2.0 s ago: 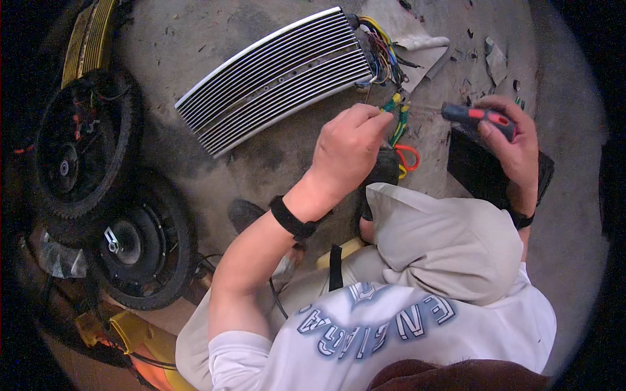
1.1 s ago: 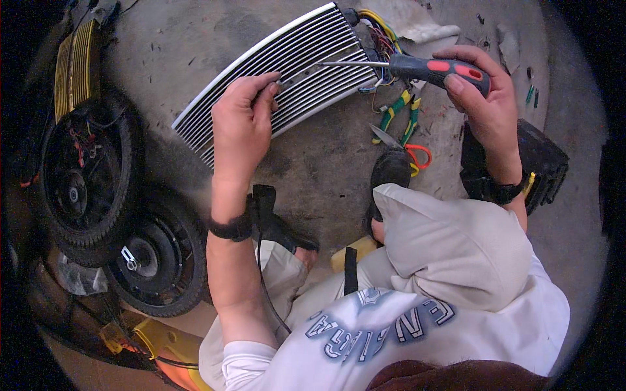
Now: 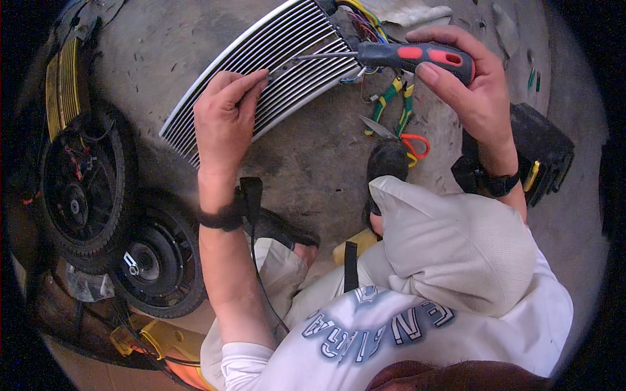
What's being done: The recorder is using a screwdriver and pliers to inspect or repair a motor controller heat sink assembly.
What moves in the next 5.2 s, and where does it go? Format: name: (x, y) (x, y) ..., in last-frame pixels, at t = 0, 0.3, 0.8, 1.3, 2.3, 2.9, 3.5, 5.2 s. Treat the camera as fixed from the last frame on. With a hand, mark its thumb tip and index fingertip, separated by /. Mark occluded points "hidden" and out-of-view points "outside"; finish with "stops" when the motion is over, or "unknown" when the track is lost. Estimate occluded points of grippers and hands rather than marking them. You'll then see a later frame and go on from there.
red and black screwdriver: (386, 56) (386, 58) (387, 60) (393, 60) (368, 65) (341, 62) (328, 63) (256, 105)
right hand: (418, 69)/(408, 35) (414, 78)/(407, 37) (421, 79)/(412, 40) (427, 70)/(417, 41) (397, 79)/(383, 48) (351, 81)/(348, 47) (347, 87)/(341, 48) (319, 96)/(305, 75)

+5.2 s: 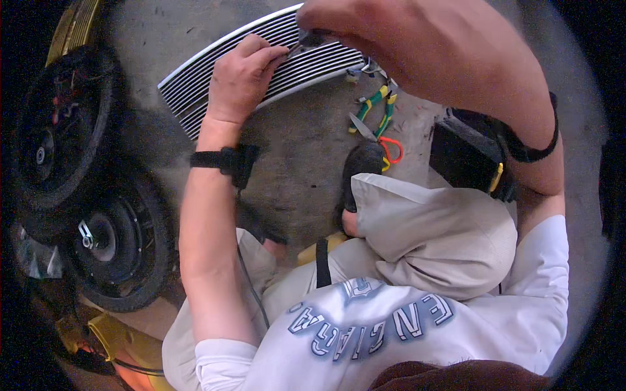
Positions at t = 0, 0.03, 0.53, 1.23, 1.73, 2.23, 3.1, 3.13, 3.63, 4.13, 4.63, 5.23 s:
red and black screwdriver: (315, 37) (313, 36) (318, 30) (293, 41) (311, 21) (347, 18) (340, 30) (340, 29) (342, 31) (352, 29) (343, 33) (341, 44)
left hand: (282, 55)/(284, 49) (281, 56)/(283, 50) (280, 53)/(280, 45) (269, 48)/(277, 38) (270, 51)/(278, 40) (272, 64)/(271, 53) (290, 63)/(281, 57) (290, 63)/(281, 56) (290, 63)/(278, 52) (288, 62)/(279, 58) (284, 62)/(281, 57) (282, 63)/(280, 56)
right hand: (373, 39)/(361, 27) (370, 36)/(359, 24) (342, 28)/(345, 14) (364, 54)/(339, 26) (365, 34)/(325, 2) (383, 27)/outside (374, 39)/(358, 11) (373, 39)/(356, 10) (381, 48)/(362, 8) (381, 38)/(372, 14) (374, 42)/(356, 13) (381, 60)/(351, 22)

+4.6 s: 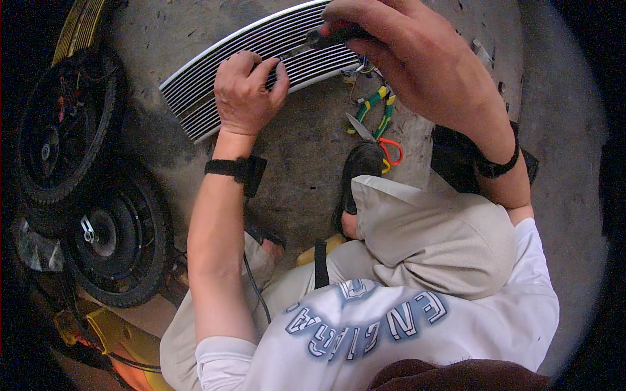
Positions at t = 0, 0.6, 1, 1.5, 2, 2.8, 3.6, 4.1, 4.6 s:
red and black screwdriver: (327, 34) (325, 45) (339, 46) (340, 42) (343, 44) (348, 34) (350, 40) (340, 40) (345, 42)
right hand: (357, 41)/(339, 15) (365, 59)/(334, 23) (369, 69)/(353, 36) (371, 60)/(353, 26) (379, 68)/(357, 27) (390, 51)/(365, 24) (387, 57)/(365, 26) (381, 55)/(362, 25) (381, 57)/(365, 26)

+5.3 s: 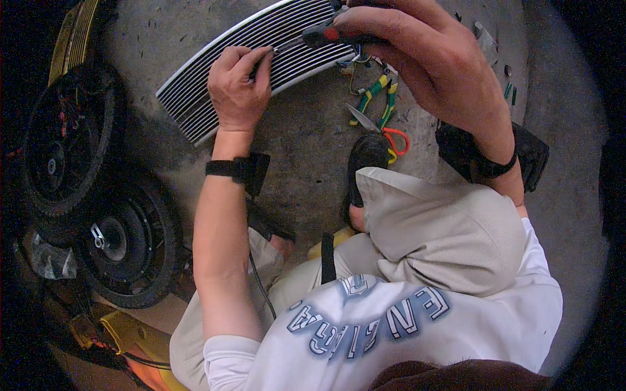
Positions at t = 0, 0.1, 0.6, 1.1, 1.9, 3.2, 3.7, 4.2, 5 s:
red and black screwdriver: (325, 35) (325, 35) (326, 32) (317, 39) (320, 47) (330, 46) (337, 39) (335, 39) (329, 47)
right hand: (367, 48)/(344, 16) (366, 49)/(344, 16) (368, 46)/(345, 14) (361, 51)/(334, 14) (357, 63)/(355, 44) (367, 73)/(351, 35) (370, 66)/(355, 21) (369, 64)/(353, 18) (362, 74)/(346, 29)

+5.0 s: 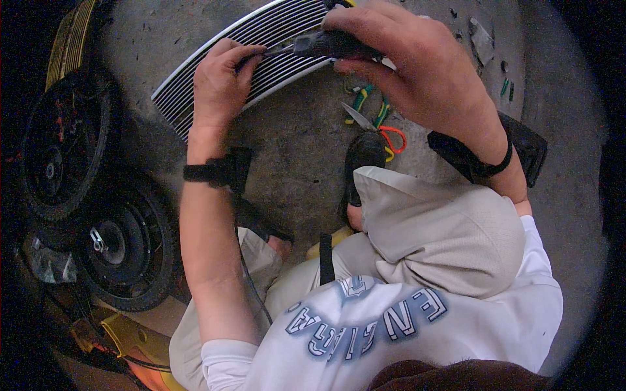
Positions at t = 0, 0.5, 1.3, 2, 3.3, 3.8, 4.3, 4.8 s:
red and black screwdriver: (319, 44) (316, 39) (335, 35) (324, 42) (344, 23) (343, 19) (367, 24) (361, 28)
small metal screw: (266, 52) (266, 52) (272, 50) (274, 50) (276, 47) (270, 51) (262, 42) (251, 45)
left hand: (257, 56)/(260, 47) (262, 57)/(261, 49) (267, 57)/(263, 47) (270, 57)/(265, 47) (273, 57)/(268, 37) (271, 61)/(264, 48) (258, 45)/(270, 40) (236, 47)/(251, 40)
right hand: (353, 70)/(336, 26) (345, 61)/(341, 15) (364, 43)/(367, 22) (346, 66)/(364, 38) (375, 42)/(385, 8) (379, 27)/(384, 4) (407, 42)/(419, 7) (412, 50)/(414, 4)

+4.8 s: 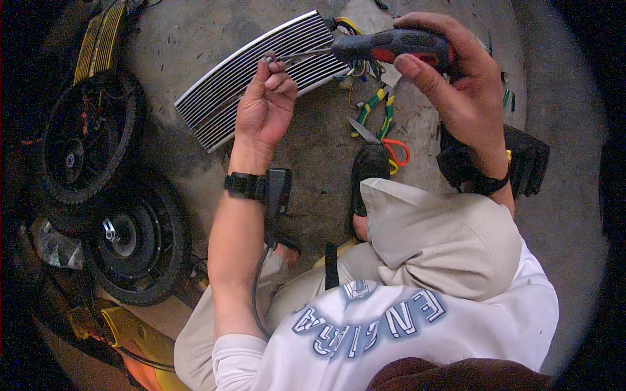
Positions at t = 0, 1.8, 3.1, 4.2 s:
red and black screwdriver: (358, 47) (369, 68) (354, 58) (319, 46)
small metal screw: (268, 61) (305, 63) (309, 63) (283, 68)
left hand: (255, 62)/(268, 56) (292, 65)/(301, 62) (299, 65)/(306, 64) (282, 81)/(281, 71)
right hand: (401, 63)/(401, 24) (401, 89)/(389, 55) (390, 72)/(370, 40) (364, 52)/(327, 26)

